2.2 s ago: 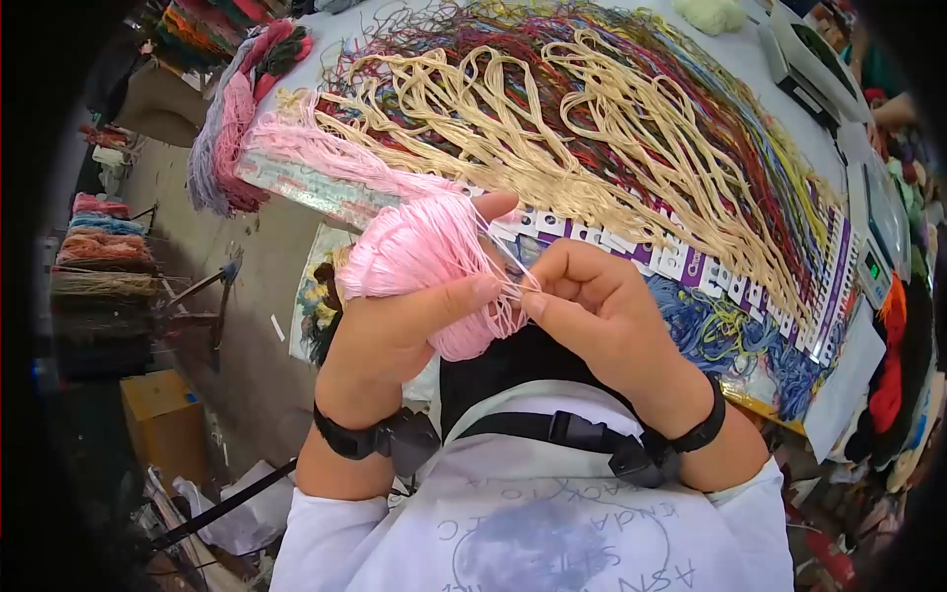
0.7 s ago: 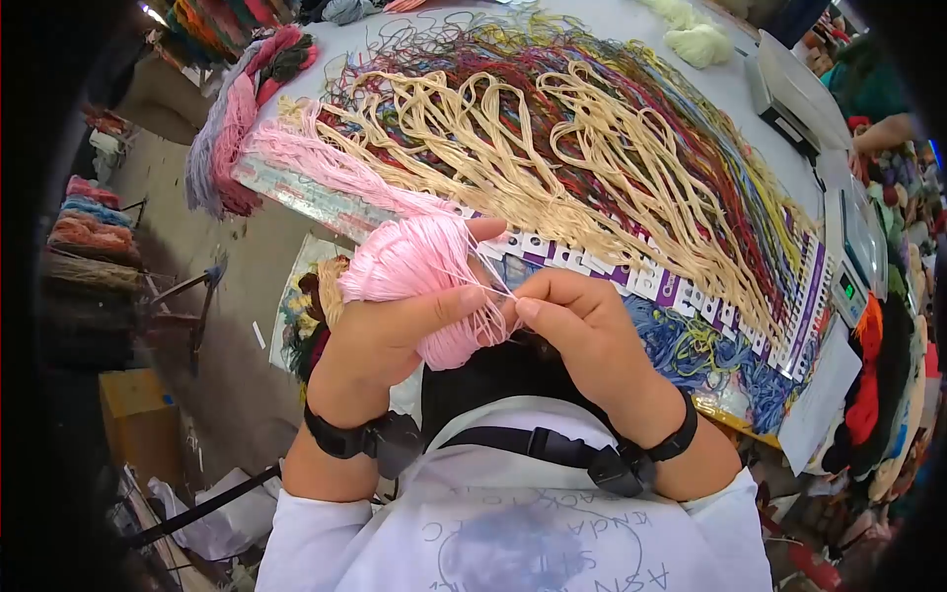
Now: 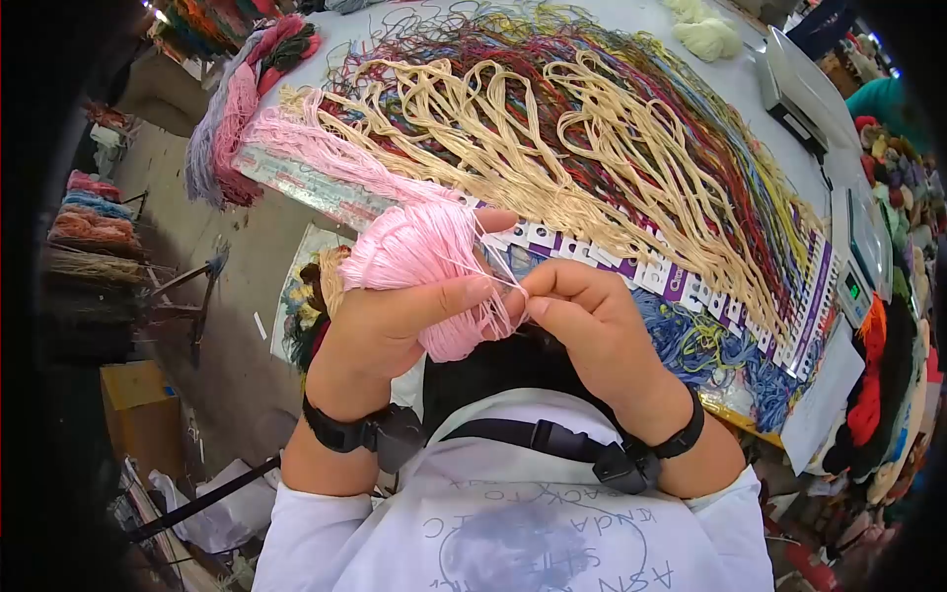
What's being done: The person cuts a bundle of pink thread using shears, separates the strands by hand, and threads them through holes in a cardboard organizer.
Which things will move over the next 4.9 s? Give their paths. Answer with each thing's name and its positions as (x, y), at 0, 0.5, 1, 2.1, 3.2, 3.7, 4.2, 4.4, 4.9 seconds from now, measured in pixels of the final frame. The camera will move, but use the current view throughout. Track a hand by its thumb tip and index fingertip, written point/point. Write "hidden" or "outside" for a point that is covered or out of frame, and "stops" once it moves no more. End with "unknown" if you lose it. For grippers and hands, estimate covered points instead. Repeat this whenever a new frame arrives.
large pink thread bundle: (425, 259) (423, 257) (418, 260) (414, 260) (405, 253) (312, 275) (309, 209) (428, 218) (452, 228)
thin length of pink strands: hidden hidden hidden hidden (496, 279) (826, 358) (775, 299) (732, 260) (706, 251)
left hand: (485, 286)/(498, 219) (490, 289)/(505, 221) (485, 289)/(500, 223) (472, 264)/(489, 217) (464, 324)/(473, 222) (168, 232)/(165, 235) (383, 172)/(424, 159) (527, 225)/(533, 235) (546, 237)/(544, 267)
right hand: (531, 305)/(510, 312) (503, 317)/(503, 312) (516, 306)/(511, 306) (491, 334)/(503, 312) (512, 316)/(520, 329) (929, 372)/(927, 378) (804, 218)/(782, 211) (578, 218)/(576, 228) (556, 232)/(559, 234)

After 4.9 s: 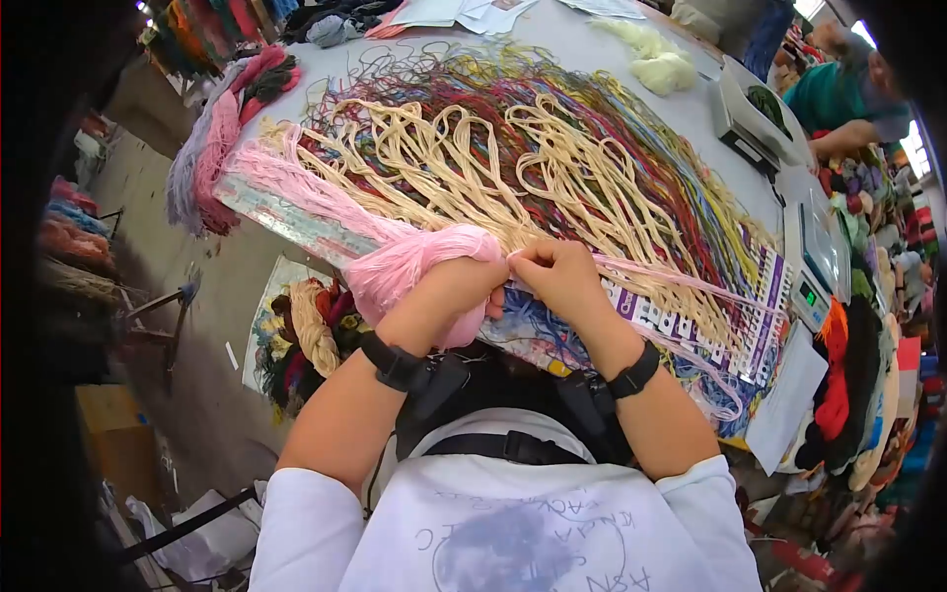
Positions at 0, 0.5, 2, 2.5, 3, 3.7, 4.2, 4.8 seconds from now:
large pink thread bundle: (422, 263) (427, 258) (457, 229) (331, 268) (425, 231) (434, 282) (422, 285) (439, 288)
thin length of pink strands: (651, 275) (649, 275) (668, 280) (384, 218) hidden hidden hidden hidden
left hand: (506, 270)/(504, 297) (489, 270)/(489, 287) (482, 246)/(497, 230) (275, 153)/(291, 155) (479, 240)/(529, 231) (487, 297)/(498, 263) (467, 284)/(496, 262) (451, 286)/(495, 252)
right hand: (514, 266)/(517, 267) (511, 266)/(516, 264) (525, 253)/(529, 227) (527, 268)/(530, 250) (492, 301)/(498, 278) (509, 334)/(494, 337) (500, 333)/(484, 324) (484, 337)/(484, 336)

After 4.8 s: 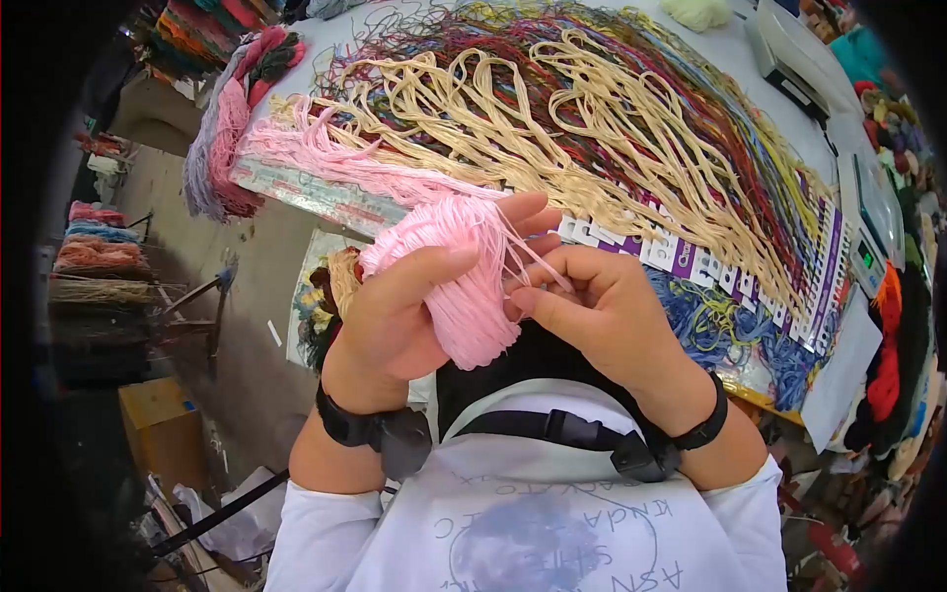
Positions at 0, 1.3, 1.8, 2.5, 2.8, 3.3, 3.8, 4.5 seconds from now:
large pink thread bundle: (456, 244) (433, 233) (429, 238) (400, 245) (336, 264) (325, 245) (481, 212) (481, 207)
thin length of pink strands: hidden (532, 229) (518, 263) (518, 244) (700, 286) (717, 267) (735, 245) (734, 245)
left hand: (465, 240)/(525, 197) (479, 249)/(511, 185) (446, 243)/(497, 182) (456, 289)/(470, 180) (308, 300)/(337, 255) (285, 165)/(318, 132) (561, 229)/(553, 255) (549, 213)/(551, 229)
right hand: (516, 301)/(518, 299) (541, 260)/(544, 248) (501, 307)/(502, 307) (512, 293)/(506, 284) (836, 294)/(838, 298) (927, 278)/(918, 255) (580, 224)/(584, 225) (593, 242)/(588, 227)

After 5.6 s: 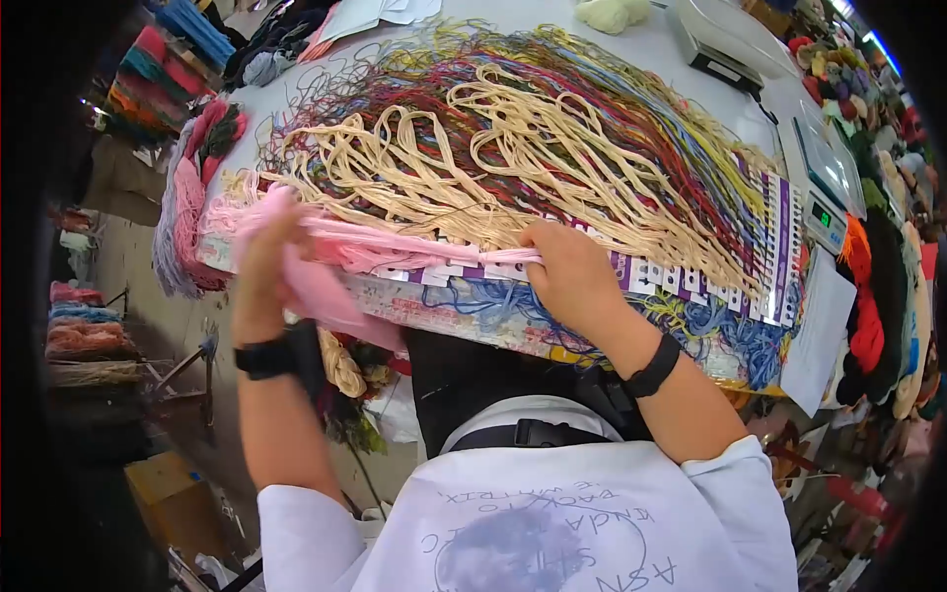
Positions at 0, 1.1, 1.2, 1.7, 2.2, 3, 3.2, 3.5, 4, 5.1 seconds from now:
large pink thread bundle: (303, 274) (388, 310) (388, 314) (392, 322) (398, 322) (393, 328) (391, 328) (390, 328) (396, 321) (363, 331)
left hand: (300, 204)/(302, 205) (435, 316)/(456, 281) (439, 324)/(458, 284) (439, 332)/(466, 294) (451, 332)/(476, 294) (446, 346)/(476, 304) (446, 336)/(475, 298) (437, 338)/(474, 295) (425, 323)/(479, 283) (390, 388)/(422, 324)
right hand: (537, 256)/(533, 242) (469, 343)/(460, 349) (475, 347)/(467, 350) (487, 357)/(475, 361) (490, 364)/(481, 367) (482, 370)/(484, 371) (481, 368)/(483, 370) (481, 368)/(482, 366) (473, 357)/(472, 343) (558, 337)/(558, 350)

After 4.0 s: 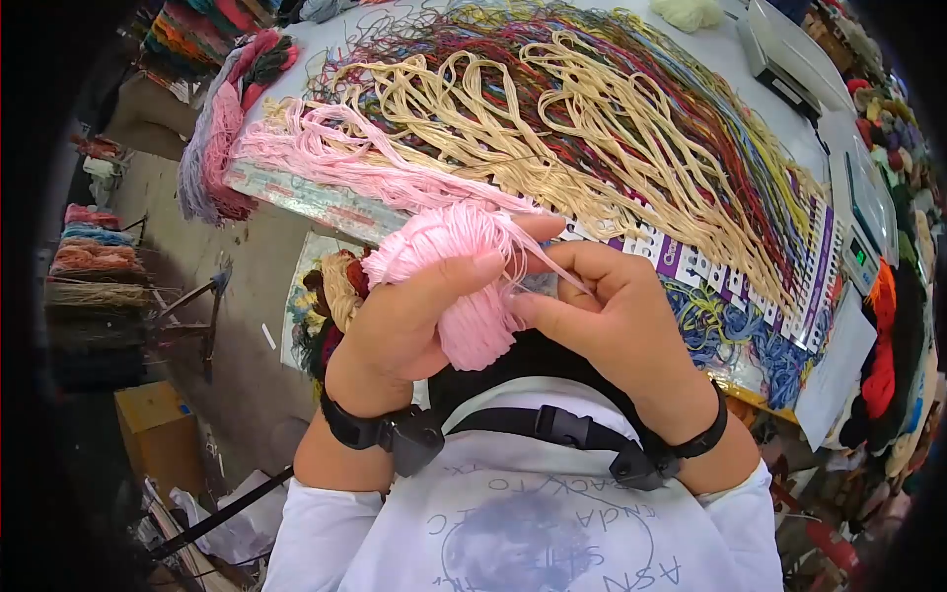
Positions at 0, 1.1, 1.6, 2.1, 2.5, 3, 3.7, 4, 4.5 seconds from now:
large pink thread bundle: (448, 252) (411, 253) (278, 249) (462, 207) (473, 212) (480, 209) (474, 201) (479, 202) (425, 203)
thin length of pink strands: (555, 266) (566, 268) (855, 397) (771, 270) (745, 258) (738, 258) (733, 253) (718, 248) (533, 207)
left hand: (489, 253)/(542, 230) (433, 322)/(476, 261) (152, 192)/(163, 165) (573, 225)/(573, 232) (569, 234)/(560, 255) (572, 228)/(569, 243) (547, 224)/(546, 238) (555, 226)/(553, 245) (430, 127)/(448, 132)
right hand: (528, 306)/(526, 293) (636, 294)/(629, 310) unknown

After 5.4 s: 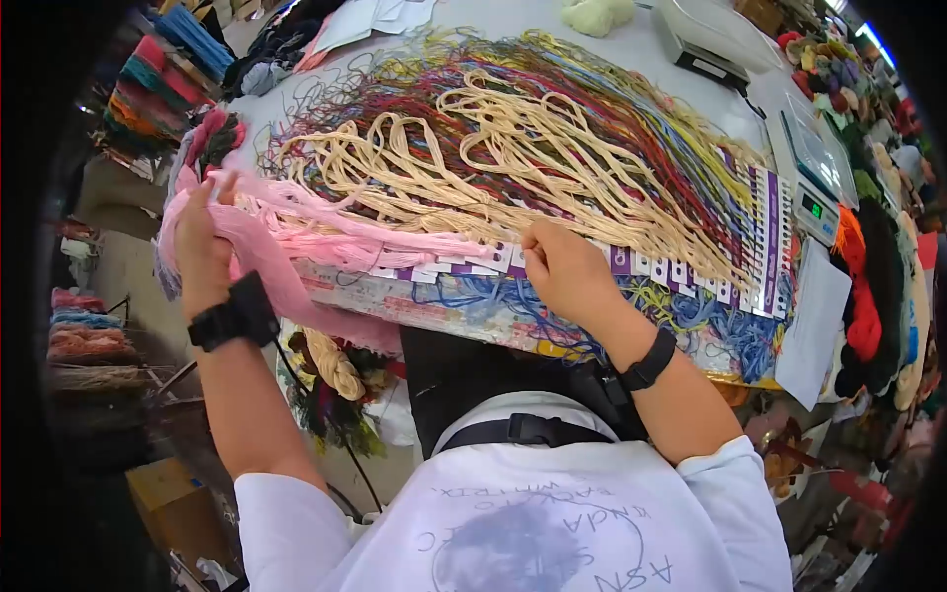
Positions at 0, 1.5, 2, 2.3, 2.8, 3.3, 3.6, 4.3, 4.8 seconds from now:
large pink thread bundle: (252, 249) (392, 285) (390, 290) (400, 297) (394, 300) (334, 309) (268, 327) (436, 252) (434, 253)
thin length of pink strands: hidden hidden hidden (480, 300) (476, 305) (496, 316) (709, 318) (674, 264) (659, 257)
left hand: (214, 177)/(216, 180) (446, 296)/(461, 239) (427, 268)/(461, 240) (421, 276)/(471, 252) (403, 278)/(467, 252) (334, 346)/(368, 315) (140, 281)/(143, 272) (517, 250)/(510, 271) (512, 247)/(509, 271)
right hand: (533, 255)/(535, 246) (483, 324)/(481, 323) (484, 316)/(475, 286) (463, 331)/(455, 317) (452, 331)/(446, 318) (578, 326)/(581, 335) (893, 300)/(889, 293) (530, 244)/(533, 249) (532, 256)/(535, 251)

